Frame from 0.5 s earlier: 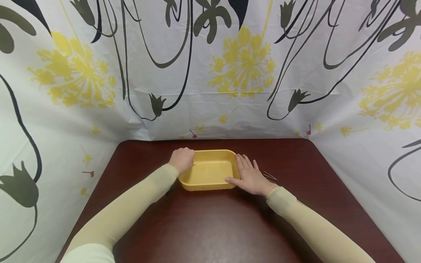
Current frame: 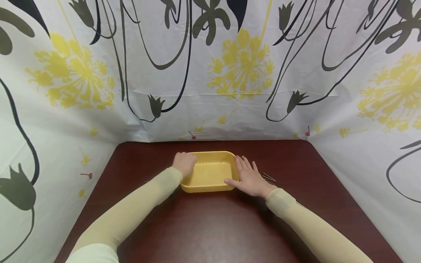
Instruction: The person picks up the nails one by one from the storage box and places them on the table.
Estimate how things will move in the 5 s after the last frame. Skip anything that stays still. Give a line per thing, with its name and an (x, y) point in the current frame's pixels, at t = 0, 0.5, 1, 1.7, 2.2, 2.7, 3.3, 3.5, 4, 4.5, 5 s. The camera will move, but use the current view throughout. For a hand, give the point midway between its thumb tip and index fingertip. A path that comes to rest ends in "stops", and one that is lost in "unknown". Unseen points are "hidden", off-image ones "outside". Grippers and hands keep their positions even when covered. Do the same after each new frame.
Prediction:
thin metal nail: hidden hidden hidden hidden hidden hidden hidden (174, 165) (164, 174) (161, 182) (160, 185)
left hand: (195, 165) (195, 166) (195, 167) (194, 168) (190, 166) (184, 165) (178, 168) (173, 170) (163, 179) (160, 188) (159, 190)

